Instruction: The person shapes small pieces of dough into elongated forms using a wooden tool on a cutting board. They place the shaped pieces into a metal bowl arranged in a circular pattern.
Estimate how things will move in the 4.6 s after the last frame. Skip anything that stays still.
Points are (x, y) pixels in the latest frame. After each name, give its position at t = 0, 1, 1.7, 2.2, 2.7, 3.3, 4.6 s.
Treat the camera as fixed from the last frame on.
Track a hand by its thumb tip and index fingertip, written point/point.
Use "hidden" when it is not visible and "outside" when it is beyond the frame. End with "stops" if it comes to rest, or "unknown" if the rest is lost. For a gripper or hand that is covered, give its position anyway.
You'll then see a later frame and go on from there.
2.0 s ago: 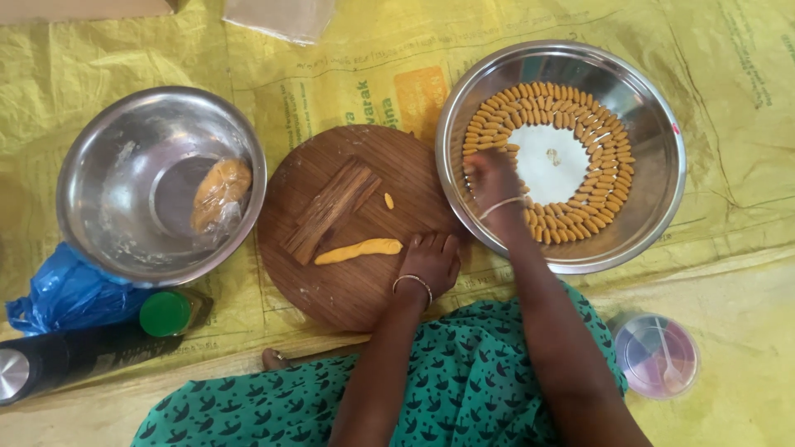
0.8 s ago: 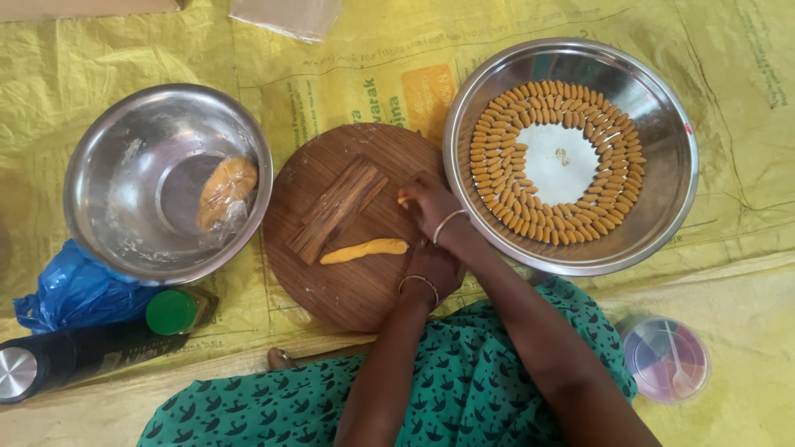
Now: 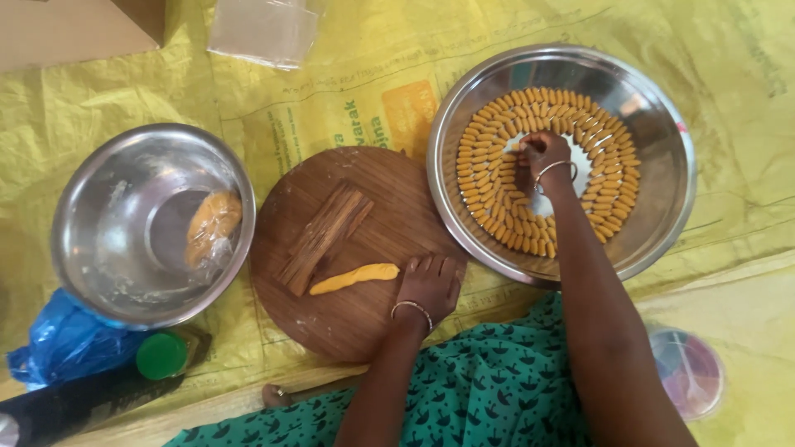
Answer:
long yellow dough rope: (355, 274) (355, 274) (355, 274) (355, 274) (355, 274) (364, 261) (379, 251)
left hand: (455, 279)/(450, 267) (453, 283)/(448, 270) (456, 280)/(450, 267) (456, 278)/(452, 264) (465, 262)/(465, 246) (390, 257)/(395, 235) (411, 265)/(413, 231)
right hand: (520, 141)/(518, 139) (515, 147)/(519, 146) (522, 154)/(516, 148) (526, 149)/(515, 138) (471, 211)/(462, 202) (424, 244)/(422, 230) (429, 240)/(421, 231)

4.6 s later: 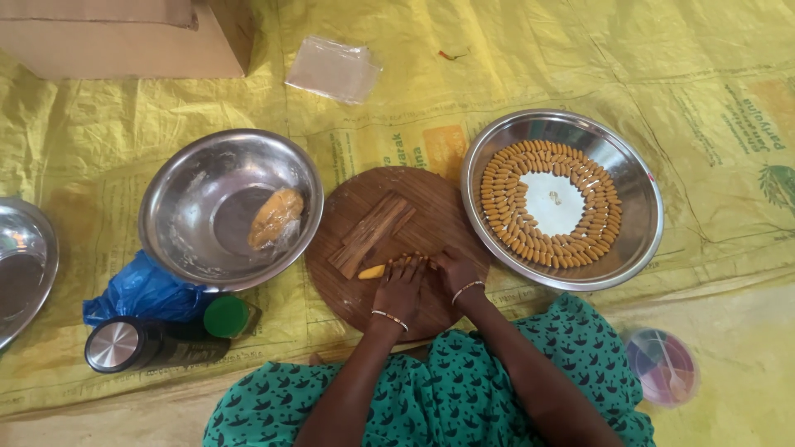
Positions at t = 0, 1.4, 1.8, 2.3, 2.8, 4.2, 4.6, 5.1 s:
left hand: (417, 289)/(422, 257) (485, 340)/(493, 331) (428, 273)/(432, 272) (411, 251)/(419, 248) (405, 260)/(413, 256) stops
right hand: (437, 265)/(430, 256) (412, 256)/(405, 250) (436, 245)/(433, 247) (453, 233)/(442, 241) (447, 239)/(438, 237) (448, 241)/(440, 237) (446, 246)/(438, 242) (448, 241)/(440, 244)

